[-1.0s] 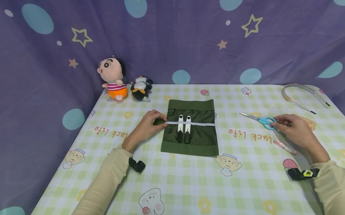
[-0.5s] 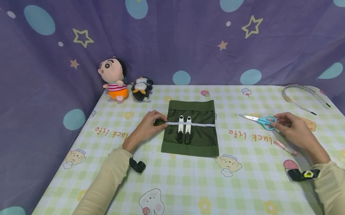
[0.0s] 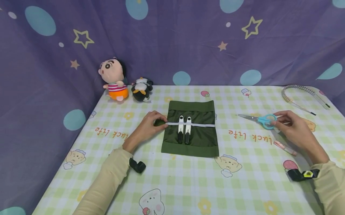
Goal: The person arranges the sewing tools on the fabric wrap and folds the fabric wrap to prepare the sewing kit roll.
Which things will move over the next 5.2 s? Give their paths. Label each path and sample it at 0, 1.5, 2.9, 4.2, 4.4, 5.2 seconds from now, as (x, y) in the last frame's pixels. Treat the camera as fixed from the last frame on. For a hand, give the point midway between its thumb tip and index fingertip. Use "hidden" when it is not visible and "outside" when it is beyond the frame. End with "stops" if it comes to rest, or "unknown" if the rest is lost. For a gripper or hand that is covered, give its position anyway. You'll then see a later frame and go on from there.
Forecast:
blue-handled scissors: (259, 120) (250, 112) (220, 113) (210, 114) (207, 116) (203, 118)
right hand: (270, 118) (259, 106) (226, 103) (213, 101) (209, 102) (202, 104)

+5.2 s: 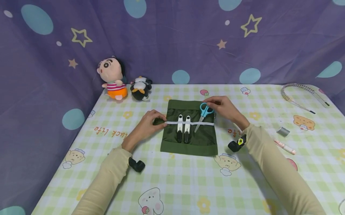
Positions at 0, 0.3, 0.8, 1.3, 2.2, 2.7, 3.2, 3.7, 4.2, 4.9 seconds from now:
right hand: (201, 103) (200, 104) (197, 106) (194, 108) (191, 111) (191, 111) (192, 111) (202, 109) (225, 109) (262, 119)

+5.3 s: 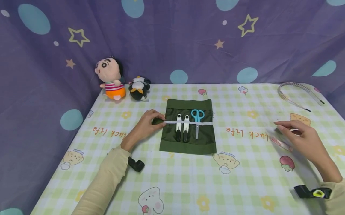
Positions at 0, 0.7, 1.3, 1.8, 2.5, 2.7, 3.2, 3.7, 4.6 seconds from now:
pink and white seam ripper: (281, 144) (281, 144) (281, 144) (281, 144) (281, 143) (280, 142) (274, 140) (266, 135) (241, 121)
right hand: (274, 126) (285, 142) (286, 148) (287, 148) (288, 145) (287, 144) (280, 141) (271, 135) (246, 120)

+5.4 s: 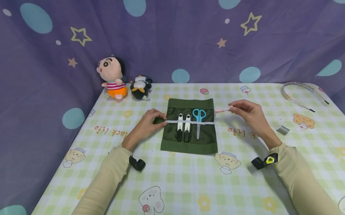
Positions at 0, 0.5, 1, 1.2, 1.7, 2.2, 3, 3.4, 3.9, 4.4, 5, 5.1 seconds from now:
pink and white seam ripper: (223, 109) (210, 105) (197, 104) (193, 104) (185, 107) (180, 109) (175, 114) (174, 114) (173, 114) (171, 115) stops
right hand: (227, 107) (213, 102) (199, 99) (194, 100) (186, 102) (181, 105) (174, 107) (173, 109) (171, 109) (169, 108) stops

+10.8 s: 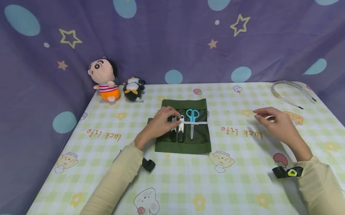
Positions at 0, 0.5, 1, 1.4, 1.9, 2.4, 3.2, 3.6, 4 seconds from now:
gray thread spool: (274, 128) (274, 128) (274, 127) (274, 127) (274, 127) (271, 126) (263, 125) (259, 124) (247, 120)
left hand: (177, 121) (188, 124) (192, 125) stops
right hand: (251, 114) (275, 121) (273, 127) (273, 128) (274, 128) (271, 127) (263, 125) (259, 124) (246, 120)

